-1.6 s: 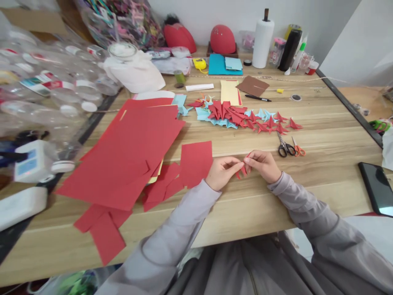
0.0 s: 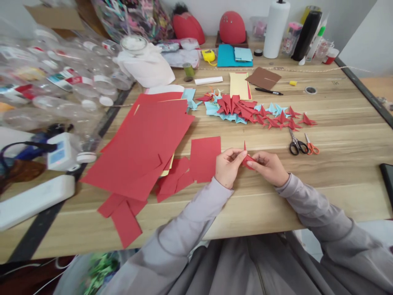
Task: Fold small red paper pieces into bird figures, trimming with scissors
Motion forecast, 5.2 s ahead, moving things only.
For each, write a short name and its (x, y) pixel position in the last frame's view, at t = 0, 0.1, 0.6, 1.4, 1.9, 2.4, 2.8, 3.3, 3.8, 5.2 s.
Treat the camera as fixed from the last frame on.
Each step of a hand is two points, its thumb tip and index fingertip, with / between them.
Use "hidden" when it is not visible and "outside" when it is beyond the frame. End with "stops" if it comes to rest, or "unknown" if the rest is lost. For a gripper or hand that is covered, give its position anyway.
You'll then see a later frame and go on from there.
left hand: (248, 151)/(246, 154) (249, 152)/(247, 154) (252, 158)/(246, 149) (250, 156)/(245, 150) (257, 164)/(252, 158) (249, 155)/(242, 152) (250, 157)/(245, 153) (248, 155)/(243, 152) (251, 157)/(246, 153) (251, 158)/(246, 154)
right hand: (246, 164)/(250, 166) (248, 161)/(250, 165) (251, 160)/(252, 167) (254, 156)/(254, 163) (255, 154)/(256, 159) (257, 155)/(258, 151) (253, 159)/(258, 157) (255, 160)/(252, 163) (256, 154)/(254, 157) (253, 159)/(250, 156)

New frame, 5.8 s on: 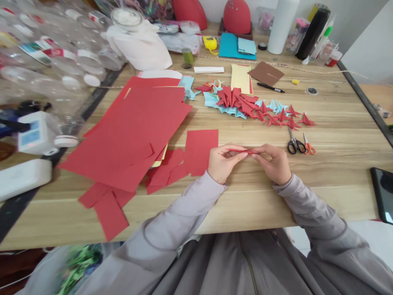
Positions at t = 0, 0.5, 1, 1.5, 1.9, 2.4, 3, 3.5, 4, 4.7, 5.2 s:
small folded red paper bird: (248, 152) (248, 151) (248, 152) (248, 151) (250, 152) (250, 151) (248, 148) (248, 149) (248, 149) (249, 157) (250, 161)
left hand: (251, 154)/(245, 150) (249, 154)/(245, 150) (250, 155)/(245, 151) (250, 154)/(244, 150) (250, 156)/(246, 151) (249, 154)/(245, 150) (248, 152)/(242, 147) (247, 152)/(241, 148) (248, 153)/(243, 148) (255, 160)/(251, 157) (255, 161)/(250, 160)
right hand: (251, 155)/(249, 154) (250, 156)/(249, 152) (251, 156)/(250, 154) (252, 153)/(252, 152) (259, 145)/(257, 153) (260, 144)/(257, 155) (256, 151)/(254, 155) (254, 153)/(252, 155) (255, 153)/(254, 155) (251, 158)/(251, 158) (251, 156)/(253, 161)

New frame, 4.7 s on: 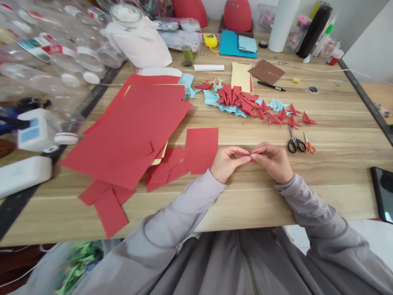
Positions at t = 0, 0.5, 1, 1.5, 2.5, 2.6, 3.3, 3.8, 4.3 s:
left hand: (255, 158)/(250, 155) (255, 159)/(249, 158) (250, 152)/(245, 150) (249, 153)/(245, 149) (249, 154)/(246, 152) (249, 154)/(246, 152) (249, 155)/(246, 151) (247, 156)/(244, 144) (247, 156)/(252, 152)
right hand: (251, 156)/(251, 156) (251, 154)/(252, 160) (266, 140)/(260, 147) (255, 149)/(257, 148) (251, 154)/(251, 148) (251, 154)/(252, 147) (248, 157)/(247, 163) (255, 153)/(252, 156) (251, 157)/(248, 156)

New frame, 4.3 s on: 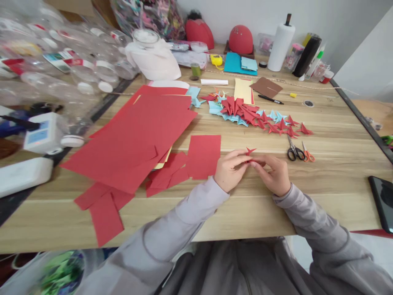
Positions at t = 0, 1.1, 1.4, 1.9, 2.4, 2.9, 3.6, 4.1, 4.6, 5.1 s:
small folded red paper bird: (249, 156) (249, 155) (249, 156) (249, 157) (247, 153) (247, 151) (242, 145) (238, 138) (245, 146) (250, 137)
black-handled scissors: (294, 150) (294, 150) (294, 150) (294, 150) (294, 150) (296, 149) (285, 163) (266, 179) (264, 189) (271, 176)
left hand: (249, 162)/(253, 158) (250, 161)/(253, 159) (248, 161)/(253, 159) (250, 162)/(253, 161) (249, 159)/(251, 158) (249, 158)/(252, 158) (244, 152)/(247, 151) (241, 147)/(244, 145) (246, 155)/(251, 153) (252, 144)/(256, 143)
right hand: (253, 163)/(250, 162) (257, 164)/(250, 161) (255, 165)/(249, 161) (255, 166)/(248, 163) (274, 149)/(272, 148) (293, 153)/(298, 153) (285, 172)/(283, 168) (270, 179)/(254, 178) (268, 190)/(248, 191) (272, 179)/(253, 181)

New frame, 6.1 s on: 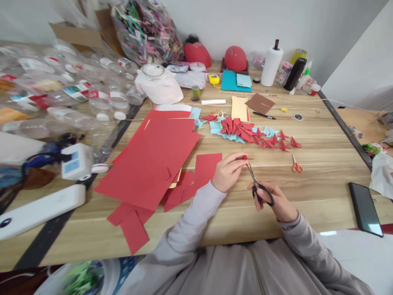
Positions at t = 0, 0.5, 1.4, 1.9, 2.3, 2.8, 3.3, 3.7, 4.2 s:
small folded red paper bird: (245, 159) (246, 159) (247, 160) (246, 160) (246, 160) (247, 163) (250, 165) stops
black-handled scissors: (258, 186) (259, 188) (262, 191) (261, 191) (262, 192) (266, 195) (262, 197) (259, 193) (259, 192)
left hand: (244, 163)/(249, 163) (245, 164)/(251, 164) (246, 166)/(252, 166) (246, 166)/(252, 165) (245, 166)/(252, 166) (246, 169)/(252, 164) (249, 171)/(251, 168) (249, 172)/(251, 169) (247, 173)/(252, 172)
right hand: (256, 190)/(247, 190) (258, 192)/(249, 191) (259, 194)/(252, 195) (259, 194)/(252, 196) (258, 196)/(252, 197) (267, 195)/(257, 198) (263, 195)/(251, 203) (261, 191)/(249, 199) (260, 191)/(249, 200)

